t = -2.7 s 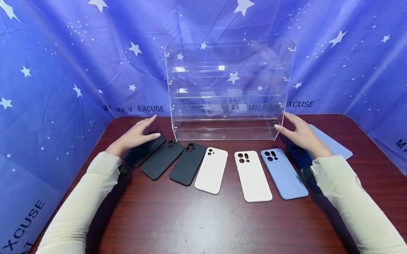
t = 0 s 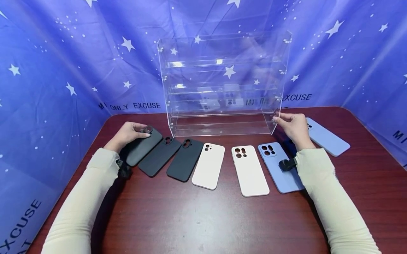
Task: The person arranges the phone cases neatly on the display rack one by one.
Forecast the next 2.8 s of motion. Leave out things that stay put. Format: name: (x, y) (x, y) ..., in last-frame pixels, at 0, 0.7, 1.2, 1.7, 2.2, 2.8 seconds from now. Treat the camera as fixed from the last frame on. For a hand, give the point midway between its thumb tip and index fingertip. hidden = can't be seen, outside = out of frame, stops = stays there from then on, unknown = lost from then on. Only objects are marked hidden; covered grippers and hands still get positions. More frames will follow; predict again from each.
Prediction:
black phone case: (143, 147) (141, 127) (186, 101) (233, 67) (260, 19) (257, 15)
left hand: (150, 131) (150, 109) (188, 83) (232, 51) (255, 4) outside

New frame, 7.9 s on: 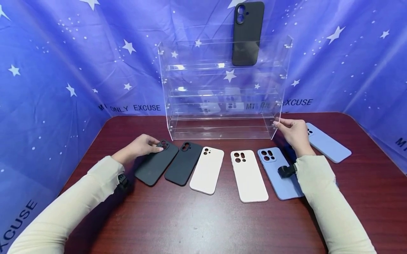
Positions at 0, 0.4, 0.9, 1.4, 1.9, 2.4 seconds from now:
black phone case: (156, 163) (154, 160) (165, 136) (179, 80) (181, 22) (194, 11)
left hand: (164, 148) (161, 142) (166, 121) (172, 69) (172, 3) outside

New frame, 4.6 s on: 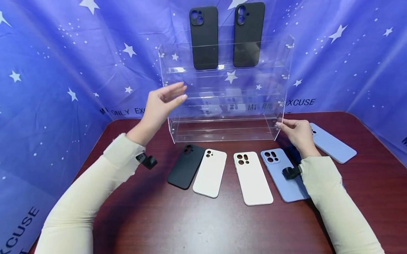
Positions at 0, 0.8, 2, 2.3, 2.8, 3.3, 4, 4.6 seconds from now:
black phone case: (186, 167) (186, 167) (186, 167) (186, 167) (186, 169) (186, 171) (186, 149) (211, 111)
left hand: (187, 88) (188, 139) (195, 151) (195, 153) (197, 152) (191, 146) (188, 125) (205, 86)

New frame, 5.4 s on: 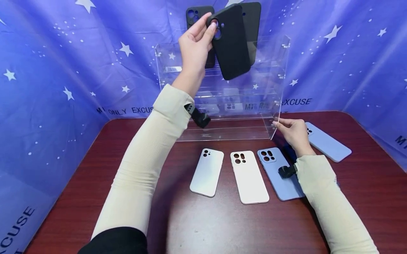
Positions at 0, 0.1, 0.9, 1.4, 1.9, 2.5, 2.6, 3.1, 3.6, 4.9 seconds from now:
black phone case: (230, 42) (230, 36) (238, 53) (245, 62) (245, 67) stops
left hand: (217, 17) (215, 12) (228, 29) (238, 35) (239, 42) (236, 46) (232, 47) (216, 88) (209, 135) (215, 156)

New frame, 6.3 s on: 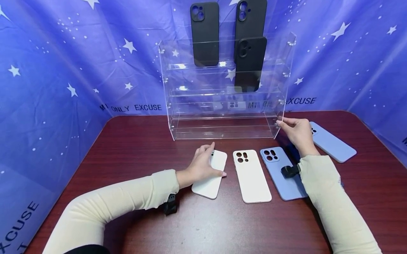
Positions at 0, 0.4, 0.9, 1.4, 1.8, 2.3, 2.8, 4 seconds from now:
white phone case with small camera cutout: (210, 176) (211, 175) (210, 173) (211, 168) (210, 146) (206, 96) (200, 43) (206, 61)
left hand: (222, 158) (225, 157) (219, 149) (216, 141) (211, 120) (198, 69) (181, 15) (195, 35)

